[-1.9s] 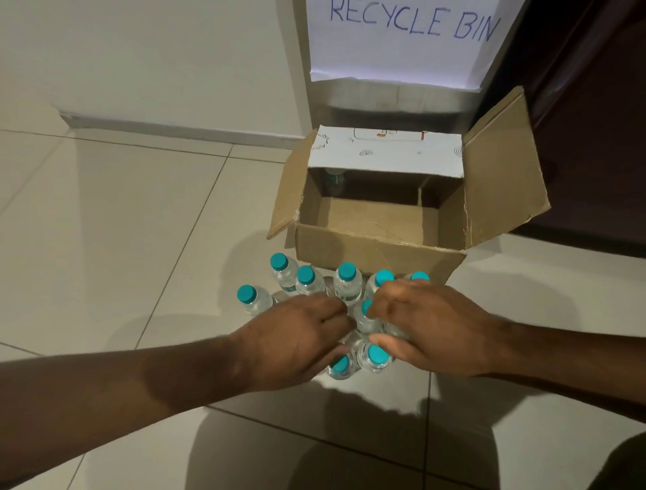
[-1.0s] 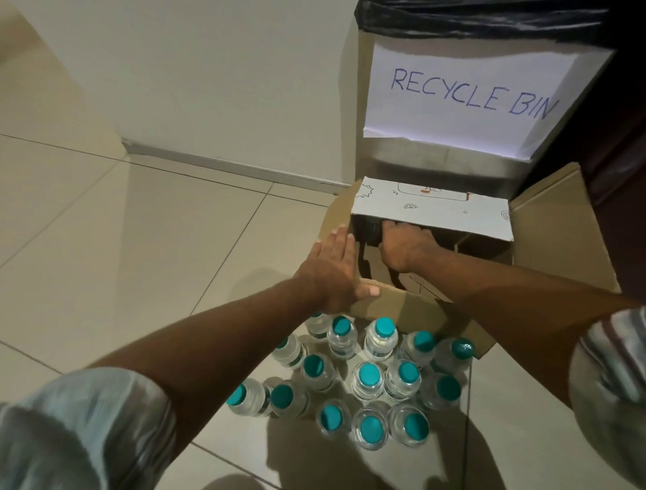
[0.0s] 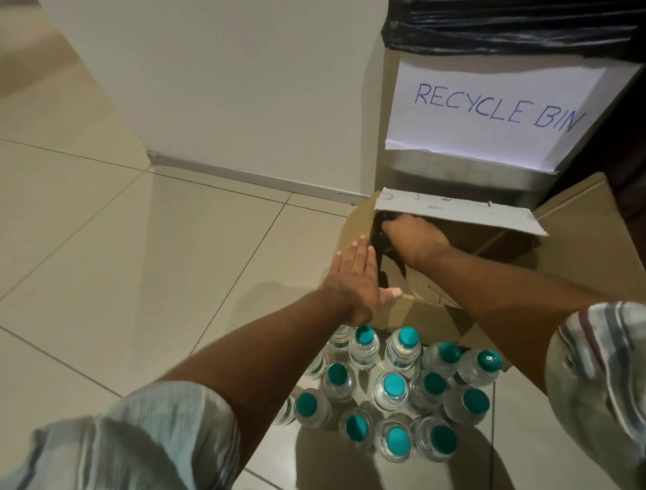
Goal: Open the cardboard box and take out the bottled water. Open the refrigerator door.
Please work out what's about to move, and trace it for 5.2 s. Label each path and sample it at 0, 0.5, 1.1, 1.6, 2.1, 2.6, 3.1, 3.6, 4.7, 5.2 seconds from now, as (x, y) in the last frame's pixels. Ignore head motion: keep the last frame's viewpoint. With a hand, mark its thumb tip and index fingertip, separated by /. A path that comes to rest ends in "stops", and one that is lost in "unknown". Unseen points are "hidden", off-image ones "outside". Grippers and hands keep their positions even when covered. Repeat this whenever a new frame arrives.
small water bottle with teal cap: (384, 238) (442, 226) outside outside outside outside outside outside hidden hidden
left hand: (398, 287)/(373, 246) (411, 278)/(384, 229) (401, 289)/(385, 241) (396, 289)/(382, 241) (400, 292)/(384, 243) (414, 305)/(382, 255) (478, 243)/(430, 173) unknown
right hand: (401, 251)/(389, 236) (468, 211)/(462, 190) (540, 467)/(499, 429) outside outside (426, 326)/(435, 283) (515, 241)/(546, 186) outside unknown

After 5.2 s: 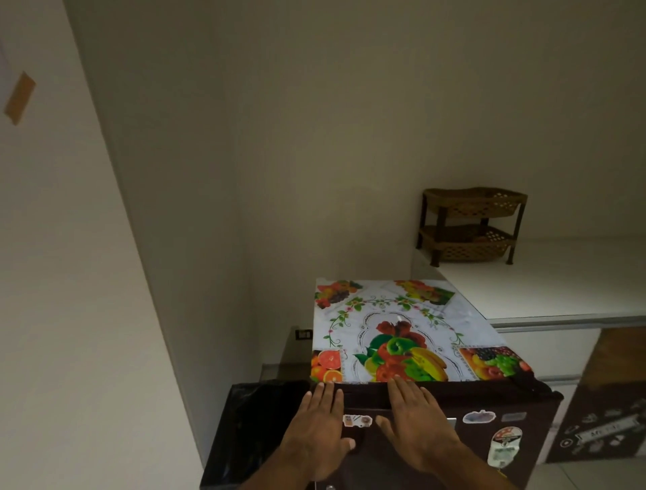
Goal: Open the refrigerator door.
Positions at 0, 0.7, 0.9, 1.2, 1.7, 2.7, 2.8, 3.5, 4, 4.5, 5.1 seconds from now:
maroon refrigerator door: (449, 450) (449, 450) (449, 450) outside outside outside outside outside outside outside outside
left hand: (356, 438)/(342, 384) (359, 464)/(344, 400) (363, 483)/(347, 413) outside/(356, 438) outside outside outside outside outside outside outside
right hand: (379, 415)/(390, 375) (380, 432)/(390, 396) (381, 438)/(393, 405) (388, 453)/(402, 424) outside/(445, 477) outside outside outside outside outside outside

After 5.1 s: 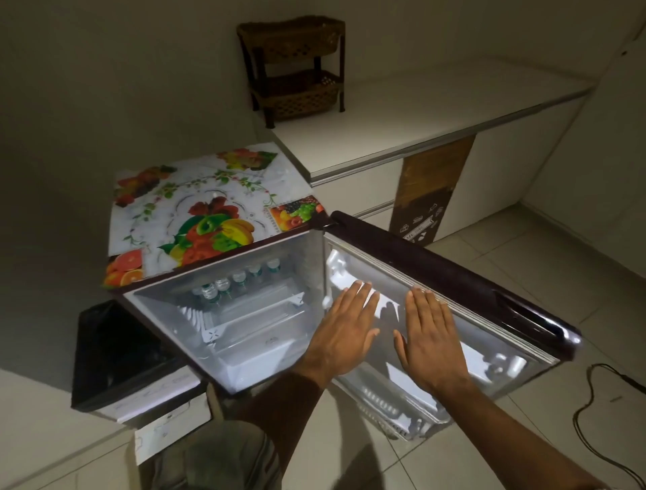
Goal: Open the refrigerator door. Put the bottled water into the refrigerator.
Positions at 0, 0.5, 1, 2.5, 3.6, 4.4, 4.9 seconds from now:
small water bottle with teal cap: (199, 294) (199, 294) (199, 294) hidden (210, 309) (209, 313) (214, 314)
small water bottle with teal cap: (211, 295) (211, 295) (211, 295) (211, 295) (228, 302) stops
left hand: (378, 331)/(373, 293) (267, 342)/(258, 317) (243, 331)/(232, 315) (203, 284)/(200, 279) (211, 294)/(198, 288) (206, 301)/(202, 293) (216, 277)/(210, 268)
right hand: (397, 333)/(413, 298) (286, 330)/(295, 302) (254, 325)/(260, 302) (219, 292)/(207, 282) (225, 298)/(222, 291) (230, 301)/(221, 289) (237, 279)/(233, 268)

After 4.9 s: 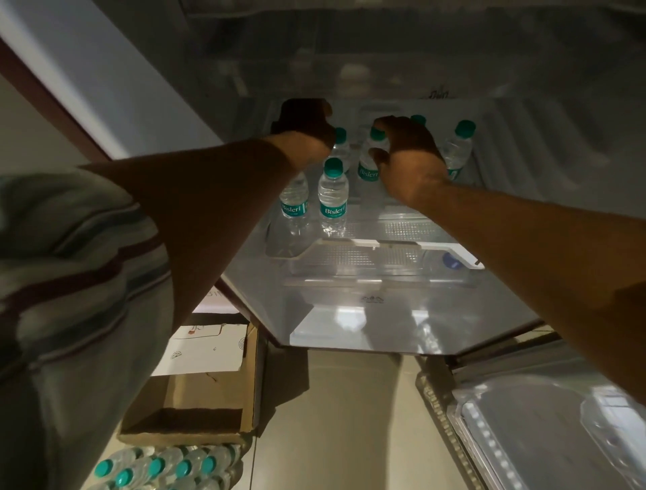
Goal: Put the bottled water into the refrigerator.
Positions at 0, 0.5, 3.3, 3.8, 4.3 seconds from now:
small water bottle with teal cap: (340, 147) (348, 162) (386, 195) stops
small water bottle with teal cap: (371, 157) (376, 161) (400, 204) stops
small water bottle with teal cap: (418, 124) (418, 124) hidden hidden (441, 186)
small water bottle with teal cap: (457, 150) (457, 150) (448, 158) (457, 169) (479, 191)
left hand: (334, 127)/(327, 104) (355, 154)/(341, 127) unknown
right hand: (376, 149)/(377, 121) (383, 153)/(379, 124) (459, 142)/(470, 119) (475, 153)/(482, 135) (491, 167)/(502, 150)

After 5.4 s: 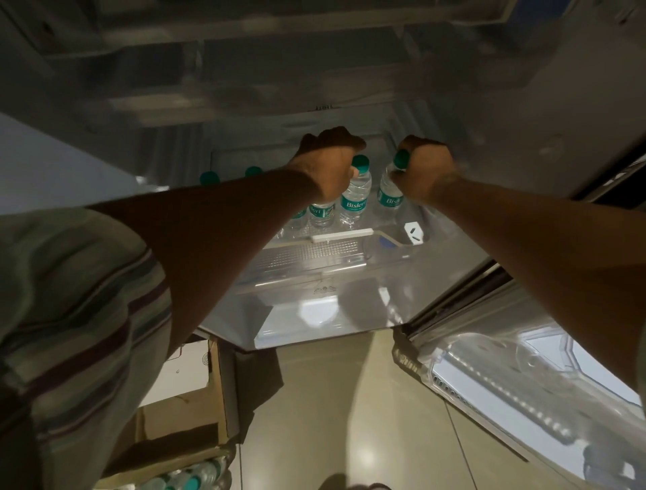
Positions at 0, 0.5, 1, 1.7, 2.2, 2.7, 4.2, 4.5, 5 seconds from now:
small water bottle with teal cap: (355, 189) (356, 190) (357, 190) (326, 204) stops
small water bottle with teal cap: hidden hidden hidden hidden hidden outside outside outside (215, 488)
small water bottle with teal cap: hidden hidden hidden hidden hidden outside outside outside (267, 450)
left hand: (352, 165)/(361, 135) (356, 172)/(359, 164) (357, 170)/(361, 143) (326, 230)/(303, 179) (206, 408)/(174, 365) outside outside outside outside/(204, 483)
right hand: (392, 171)/(401, 157) (386, 170)/(399, 159) (387, 180)/(399, 162) (339, 220)/(365, 164) (210, 396)/(221, 330) outside outside/(196, 476) outside/(210, 466) (282, 440)/(292, 419)

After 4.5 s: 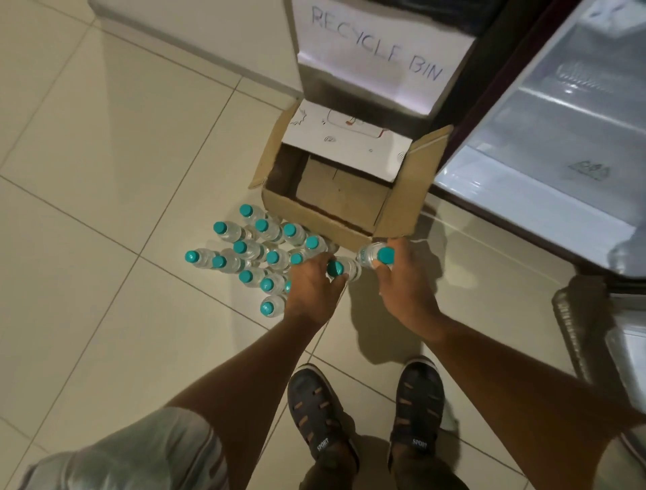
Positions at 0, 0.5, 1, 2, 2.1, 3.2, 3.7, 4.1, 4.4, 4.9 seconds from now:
small water bottle with teal cap: (343, 269) (441, 252) outside outside outside hidden hidden hidden outside outside
small water bottle with teal cap: (376, 256) (522, 259) outside outside outside hidden outside outside stops
left hand: (346, 271)/(337, 263) (448, 257)/(432, 241) outside outside outside unknown
right hand: (378, 264)/(388, 242) (529, 265)/(553, 254) outside unknown

